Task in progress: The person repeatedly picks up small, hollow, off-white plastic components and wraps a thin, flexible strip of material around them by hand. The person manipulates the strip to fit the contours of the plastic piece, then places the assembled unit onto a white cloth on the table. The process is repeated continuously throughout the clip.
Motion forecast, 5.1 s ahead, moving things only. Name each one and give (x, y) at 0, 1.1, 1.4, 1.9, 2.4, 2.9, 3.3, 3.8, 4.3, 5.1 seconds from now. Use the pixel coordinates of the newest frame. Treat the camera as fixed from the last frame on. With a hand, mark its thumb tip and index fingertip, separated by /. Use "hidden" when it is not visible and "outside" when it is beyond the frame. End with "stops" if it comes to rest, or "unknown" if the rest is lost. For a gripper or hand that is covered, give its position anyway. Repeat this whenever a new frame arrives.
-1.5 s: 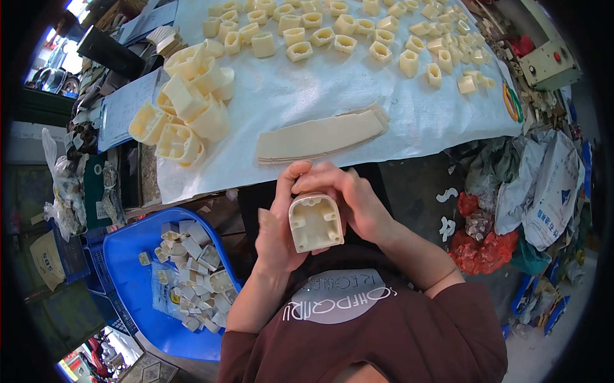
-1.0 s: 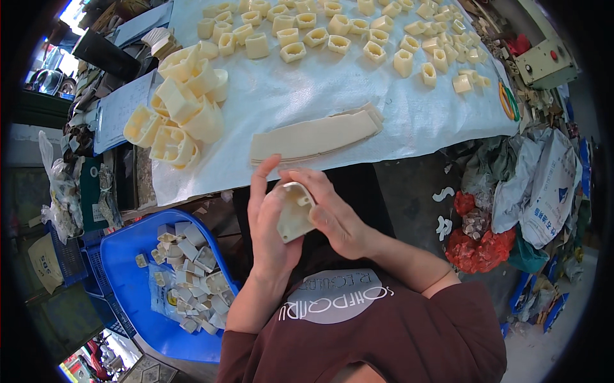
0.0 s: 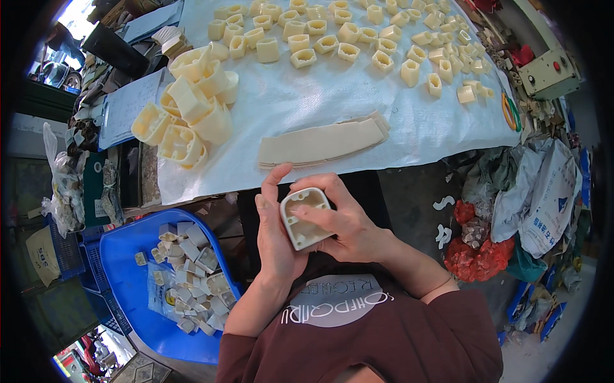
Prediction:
off-white plastic cap wrapped in beige strip: (308, 218) (306, 207) (307, 204) (330, 242) (326, 219) (267, 223) (174, 281) (176, 298) stops
beige flexible strip: (323, 141) (323, 141) (323, 141) (323, 141) (323, 141) (323, 141) (323, 141) (320, 137) (316, 126) (471, 154)
left hand: (249, 194)/(287, 170) (278, 221)/(294, 170) (303, 207)/(291, 171) (328, 238)/(332, 198) (331, 226)/(329, 187) (293, 232)/(256, 182) (186, 277)/(167, 271) (226, 218)/(217, 200) (315, 179)/(318, 161) (174, 122)/(186, 83)
right hand: (305, 245)/(293, 204) (317, 220)/(308, 170) (321, 219)/(312, 174) (326, 216)/(313, 221) (333, 209)/(309, 190) (329, 205)/(317, 168) (315, 174)/(319, 159) (322, 148)/(311, 145) (346, 118)/(339, 116) (494, 145)/(503, 127)

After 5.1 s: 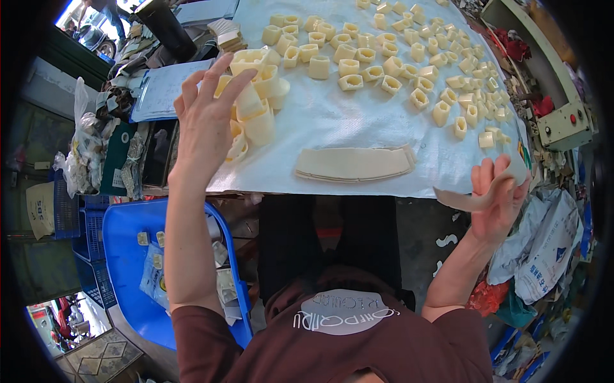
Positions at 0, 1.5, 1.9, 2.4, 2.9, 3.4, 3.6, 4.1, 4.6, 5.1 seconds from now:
hollow off-white plastic cap: (247, 98) (325, 223) (327, 223) (316, 218) (322, 232) (321, 242) (321, 247) (331, 247) (331, 236) (337, 221)
beige flexible strip: (485, 194) (357, 234) (357, 231) (340, 228) (366, 219) (363, 225) (360, 225) (364, 222) (377, 209) (377, 206)
left hand: (225, 113)/(248, 79) (322, 241)/(330, 219) (324, 244)/(332, 218) (330, 238)/(322, 219) (334, 266)/(326, 250) (326, 276)/(319, 259) (323, 282)/(320, 263) (336, 288)/(329, 263) (342, 261)/(328, 244) (357, 253)/(331, 210)
right hand: (505, 188)/(515, 174) (345, 239)/(355, 231) (345, 235)/(359, 228) (330, 290)/(344, 257) (374, 239)/(348, 202) (368, 222)/(358, 212) (364, 225)/(354, 217) (363, 225)/(347, 210) (363, 222)/(357, 208) (360, 219)/(357, 207)

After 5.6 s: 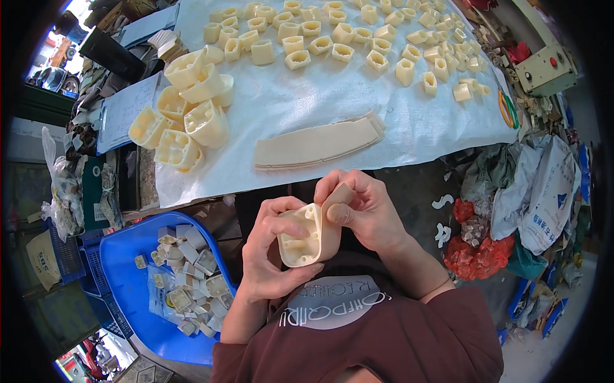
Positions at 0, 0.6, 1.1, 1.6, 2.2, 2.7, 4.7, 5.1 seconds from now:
hollow off-white plastic cap: (304, 235) (308, 227) (303, 207) (302, 212) (310, 220) (319, 232) (314, 224) (312, 226)
beige flexible strip: (331, 225) (322, 228) (317, 218) (318, 201) (321, 211) (316, 234) (314, 224) (329, 227)
left hand: (323, 267)/(305, 232) (305, 261)/(295, 219) (328, 238)/(291, 191) (327, 234)/(281, 176) (334, 239)/(306, 201) (330, 268)/(305, 202) (331, 245)/(309, 190) (321, 259)/(308, 184)
right hand: (333, 214)/(330, 203) (325, 201)/(330, 198) (330, 205)/(338, 200) (329, 221)/(332, 210) (333, 241)/(321, 174) (352, 227)/(311, 173) (332, 219)/(316, 178) (344, 233)/(320, 169)

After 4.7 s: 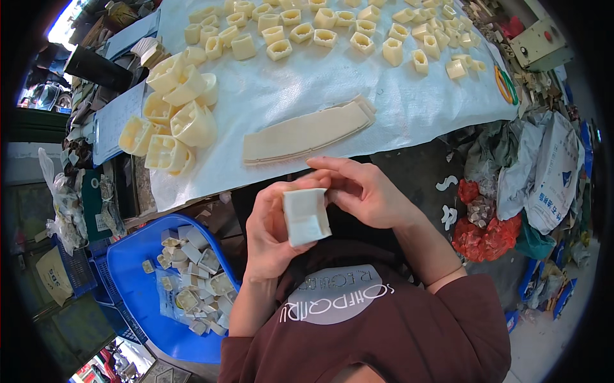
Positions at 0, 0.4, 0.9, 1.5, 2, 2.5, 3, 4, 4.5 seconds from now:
hollow off-white plastic cap: (306, 216) (304, 219) (304, 199) (297, 200) (293, 205) (302, 222) (292, 210) (296, 200) (295, 176)
beige flexible strip: (306, 216) (322, 219) hidden hidden hidden hidden hidden hidden (302, 188)
left hand: (325, 236)/(298, 182) (316, 251)/(297, 175) (325, 248)/(270, 168) (286, 218)/(281, 164) (286, 214)/(282, 170) (280, 205)/(295, 168) (271, 191)/(277, 160) (254, 188)/(273, 154) (263, 194)/(282, 154)
right hand: (325, 209)/(305, 169) (336, 224)/(308, 159) (311, 224)/(287, 169) (302, 236)/(292, 164) (295, 239)/(292, 175) (323, 197)/(292, 186) (302, 204)/(279, 179) (304, 225)/(276, 179) (335, 191)/(298, 154)

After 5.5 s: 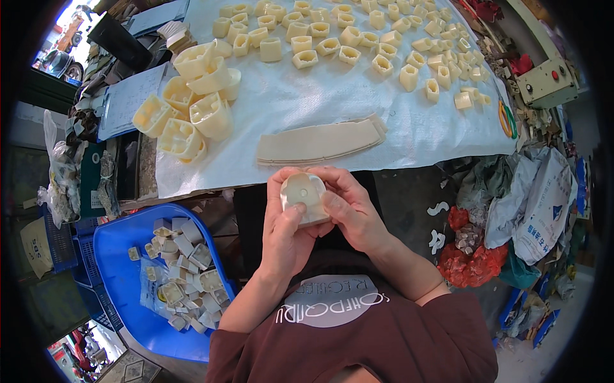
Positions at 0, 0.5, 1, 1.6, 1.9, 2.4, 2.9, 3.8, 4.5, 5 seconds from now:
hollow off-white plastic cap: (305, 199) (301, 196) (303, 191) (298, 195) (294, 190) (327, 232) (330, 217) (300, 199) (307, 202) (307, 202)
beige flexible strip: (311, 219) (305, 216) (308, 207) (304, 209) (298, 202) hidden hidden (303, 213) (310, 212) (310, 211)
left hand: (299, 207)/(296, 171) (267, 183)/(293, 170) (270, 177)/(310, 164) (272, 183)/(302, 171) (270, 179)/(302, 166) (324, 229)/(333, 204) (319, 204)/(333, 192) (263, 189)/(311, 175) (279, 196)/(315, 181) (276, 195)/(314, 183)
right hand: (324, 199)/(311, 170) (326, 204)/(308, 170) (338, 186)/(311, 163) (318, 215)/(308, 175) (324, 212)/(308, 172) (326, 192)/(313, 210) (334, 199)/(316, 194) (331, 213)/(315, 175) (328, 207)/(321, 188) (325, 206)/(318, 188)

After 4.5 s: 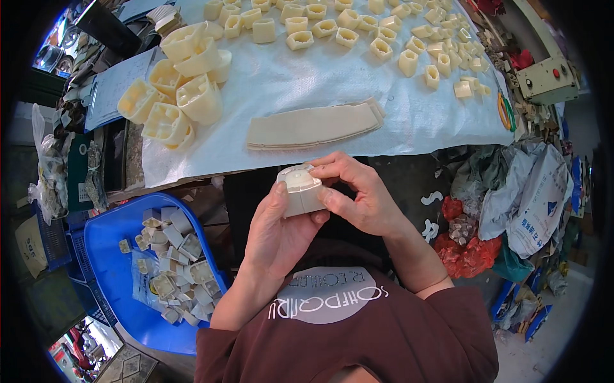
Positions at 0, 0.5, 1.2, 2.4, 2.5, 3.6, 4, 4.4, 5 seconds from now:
hollow off-white plastic cap: (300, 190) (300, 189) (298, 188) (300, 204) (293, 206) hidden hidden hidden hidden
beige flexible strip: (303, 200) (303, 199) (301, 196) (303, 211) (297, 213) hidden hidden hidden hidden
left hand: (270, 183)/(308, 167) (266, 182)/(307, 169) (271, 179)/(306, 167) (275, 194)/(305, 186) (267, 197)/(299, 190) (219, 205)/(213, 187) (272, 182)/(277, 164) (292, 167)/(300, 146) (285, 169)/(295, 151)
right hand: (323, 194)/(315, 174) (320, 193)/(312, 175) (322, 192)/(310, 172) (308, 182)/(307, 185) (317, 172)/(311, 182) (304, 131)/(301, 126) (303, 131)/(301, 125) (307, 126)/(302, 115) (309, 114)/(301, 112)

